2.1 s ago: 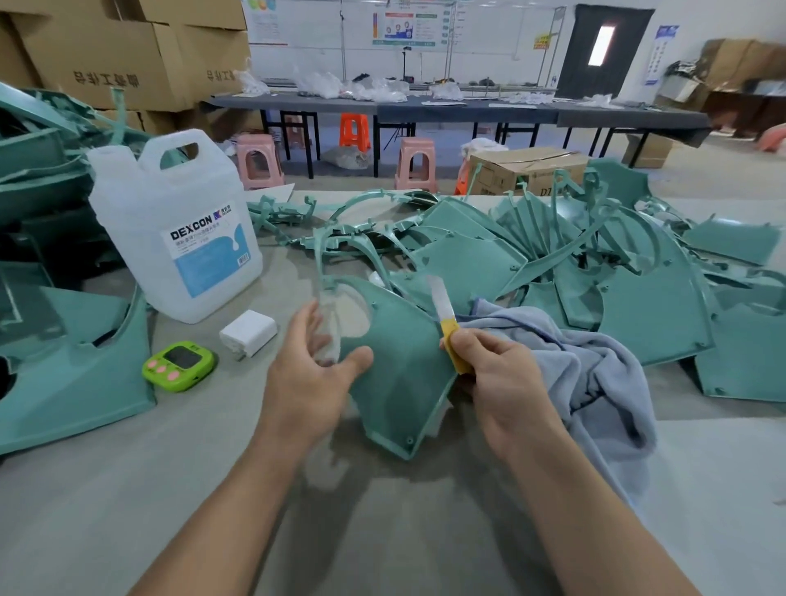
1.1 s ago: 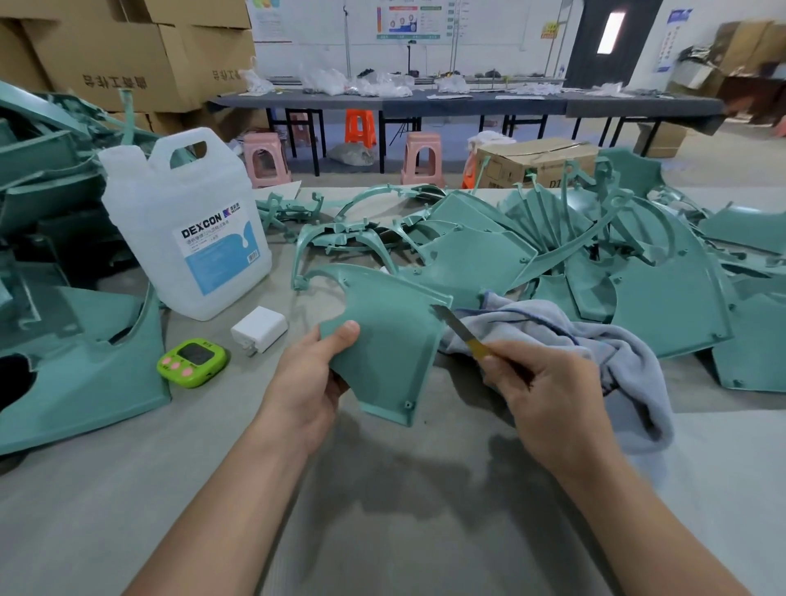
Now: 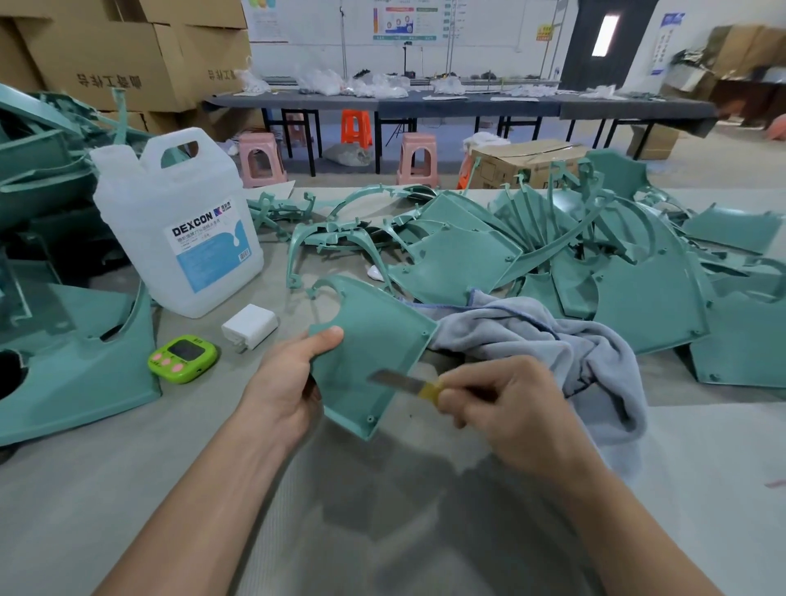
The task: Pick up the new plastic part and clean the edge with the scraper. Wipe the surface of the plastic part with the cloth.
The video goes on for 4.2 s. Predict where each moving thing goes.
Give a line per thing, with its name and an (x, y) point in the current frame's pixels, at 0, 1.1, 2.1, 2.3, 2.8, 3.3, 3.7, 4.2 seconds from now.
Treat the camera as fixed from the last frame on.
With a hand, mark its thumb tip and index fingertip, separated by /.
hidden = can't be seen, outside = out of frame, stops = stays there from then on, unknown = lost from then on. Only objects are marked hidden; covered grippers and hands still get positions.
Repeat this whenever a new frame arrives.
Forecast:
green plastic part: (368, 353) (366, 352) (366, 357) (365, 356) (366, 357) (355, 342) (355, 369) (372, 380)
yellow-handled scraper: (418, 387) (424, 392) (463, 345) (440, 356) (448, 392) (404, 420) stops
grey-blue cloth: (571, 359) (571, 359) (571, 359) (571, 359) (571, 359) (572, 358) (504, 384) (510, 384)
left hand: (343, 336)/(352, 331) (340, 335)/(342, 326) (344, 338)/(350, 335) (343, 338)/(350, 331) (347, 338)/(343, 321) (359, 342)/(361, 329) (334, 318)/(366, 328) (348, 316)/(364, 335)
right hand: (437, 393)/(431, 397) (450, 388)/(444, 393) (486, 350)/(484, 364) (459, 365)/(456, 377) (461, 365)/(475, 405) (495, 321)/(484, 324) (390, 341)/(399, 329) (403, 308)/(395, 297)

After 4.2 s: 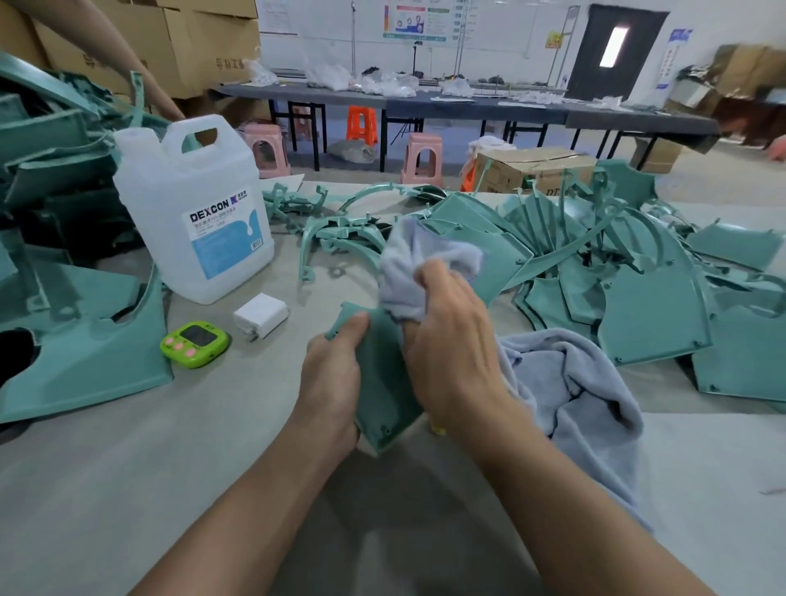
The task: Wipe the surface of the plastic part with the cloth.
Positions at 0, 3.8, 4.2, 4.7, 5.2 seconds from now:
green plastic part: (383, 375) (345, 382) (360, 389) (364, 389) (344, 398)
grey-blue cloth: (547, 381) (510, 387) (491, 404) (502, 424) (512, 457)
left hand: (362, 310)/(377, 330) (343, 294)/(382, 290) (336, 344)/(357, 315) (350, 348)/(348, 324) (342, 324)/(358, 312)
right hand: (418, 306)/(412, 294) (343, 304)/(354, 319) (476, 311)/(474, 328) (466, 353)/(486, 364) (371, 356)/(372, 303)

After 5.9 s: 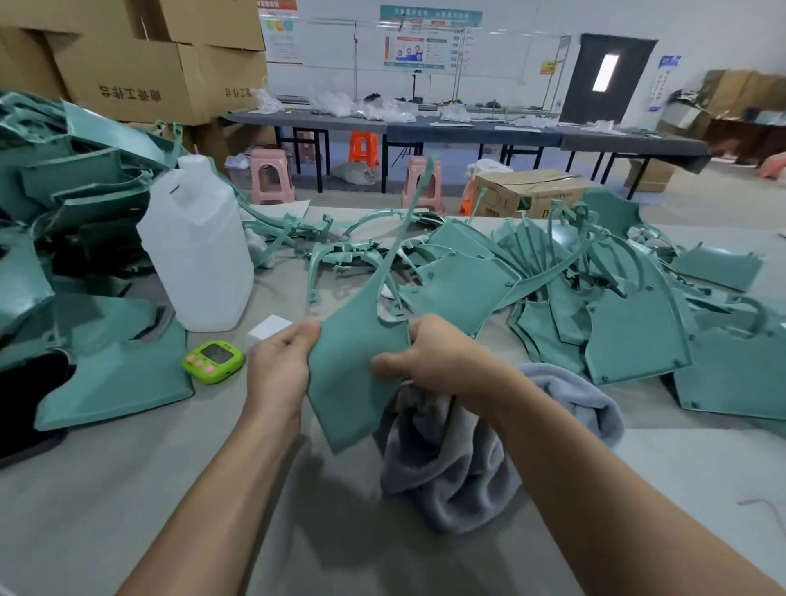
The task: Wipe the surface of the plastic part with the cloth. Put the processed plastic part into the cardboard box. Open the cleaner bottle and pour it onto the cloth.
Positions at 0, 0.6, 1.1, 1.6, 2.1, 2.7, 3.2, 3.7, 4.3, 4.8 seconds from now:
green plastic part: (351, 366) (401, 362) outside hidden hidden hidden hidden hidden hidden hidden
white cleaner jug: (198, 248) (198, 248) (198, 248) (198, 248) (198, 248) (198, 248) (198, 248) (191, 240) (351, 103) (702, 428)
white bottle cap: (194, 162) (194, 162) (194, 162) (194, 162) (194, 162) (194, 162) (194, 162) (194, 162) outside (530, 312)
left hand: (318, 324)/(329, 330) (371, 312)/(396, 340) outside unknown
right hand: (373, 368)/(391, 367) (416, 368)/(420, 378) outside/(745, 455) unknown

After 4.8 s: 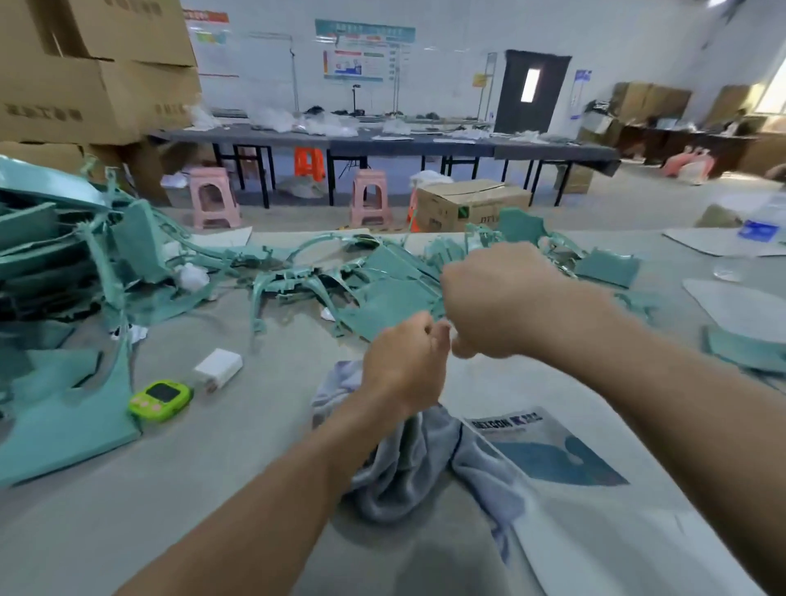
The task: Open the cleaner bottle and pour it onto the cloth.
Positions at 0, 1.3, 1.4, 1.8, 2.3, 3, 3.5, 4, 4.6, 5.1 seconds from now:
grey-blue cloth: (418, 455) (418, 455) (418, 455) (418, 455) (418, 455) (418, 455) (418, 455) (384, 397) (394, 387) (392, 388)
white cleaner jug: (553, 412) (514, 394) (516, 385) (491, 335) (446, 326) (502, 364) (520, 387) (535, 403) (502, 340) (520, 374)
white bottle cap: (440, 329) (380, 349) (384, 332) (375, 268) (346, 219) (395, 275) (317, 366) (255, 438) stops
left hand: (441, 317)/(429, 352) (384, 354)/(396, 338) (388, 339)/(403, 318) (365, 298)/(384, 266) (367, 251)/(384, 201) (410, 280)/(426, 260) (307, 380)/(295, 397) (357, 348)/(382, 337) (356, 282)/(379, 290) (362, 307)/(372, 316)
right hand: (454, 325)/(469, 307) (419, 351)/(442, 333) (421, 338)/(436, 317) (414, 276)/(455, 252) (381, 244)/(415, 234) (434, 293)/(462, 284) (438, 325)/(465, 316) (445, 352)/(471, 339) (394, 312)/(407, 292) (468, 300)/(508, 292)

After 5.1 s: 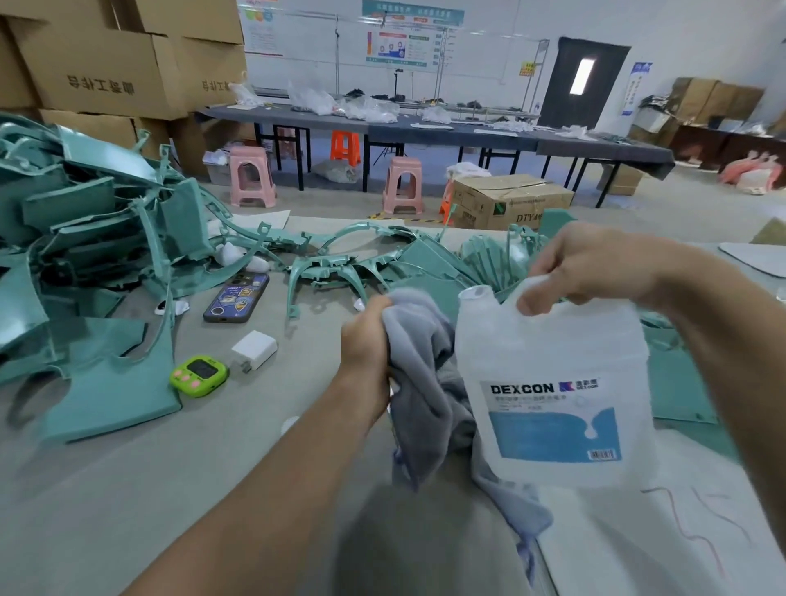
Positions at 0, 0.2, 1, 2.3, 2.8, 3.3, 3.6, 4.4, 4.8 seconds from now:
grey-blue cloth: (430, 393) (426, 428) (351, 429) (351, 429) (351, 429) (351, 429) (351, 429) (449, 433) (453, 432)
white cleaner jug: (555, 387) (560, 365) (435, 368) (274, 277) (177, 272) (171, 282) (146, 297) (172, 294) (172, 294)
white bottle cap: (290, 425) (290, 425) (359, 257) (212, 169) (176, 182) (164, 190) (145, 204) (194, 213) (173, 209)
green plastic part: (113, 396) (113, 396) (113, 396) (113, 396) (113, 396) (52, 364) outside (75, 373) (75, 373)
left hand: (402, 306)/(410, 315) (377, 355)/(376, 344) (377, 265)/(383, 243) (226, 218)/(201, 171) (144, 283)/(154, 269) (155, 380)/(143, 330) (106, 361)/(118, 317) (375, 373)/(376, 390) (387, 361)/(396, 372)
right hand: (518, 311)/(560, 306) (540, 286)/(565, 288) (400, 289)/(427, 293) (254, 196)/(276, 200) (166, 203)/(187, 212) (161, 220)/(161, 215) (125, 233)/(142, 241) (392, 398)/(388, 401) (387, 351)/(402, 378)

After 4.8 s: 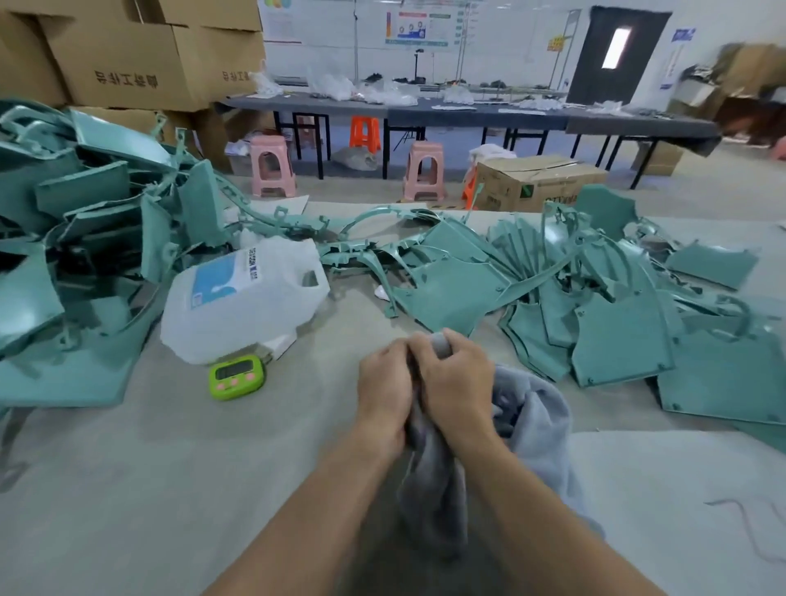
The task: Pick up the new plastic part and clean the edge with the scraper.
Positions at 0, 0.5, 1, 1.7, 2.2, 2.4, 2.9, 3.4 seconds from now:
grey-blue cloth: (491, 436) (467, 375) (467, 375) (467, 375) (467, 375) (467, 375) (467, 375) (531, 379)
white cleaner jug: (243, 299) (225, 300) (149, 271) (160, 285) (153, 286) stops
white bottle cap: (181, 188) (153, 184) (124, 179) (156, 192) stops
green plastic part: (452, 292) (452, 292) (452, 292) (452, 292) (452, 292) (438, 289) (419, 326) (336, 327)
left hand: (411, 352)/(422, 364) (317, 307)/(298, 280) (129, 235)/(114, 230) (113, 243)/(98, 256) (235, 262)/(199, 207) (340, 315)/(328, 273) (390, 334)/(398, 329) (332, 310)/(346, 323)
right hand: (412, 341)/(428, 371) (439, 317)/(436, 281) (364, 368)/(363, 349) (409, 363)/(410, 342) (450, 299)/(488, 246) (467, 280)/(464, 261) (459, 307)/(448, 309) (481, 375)/(466, 362)

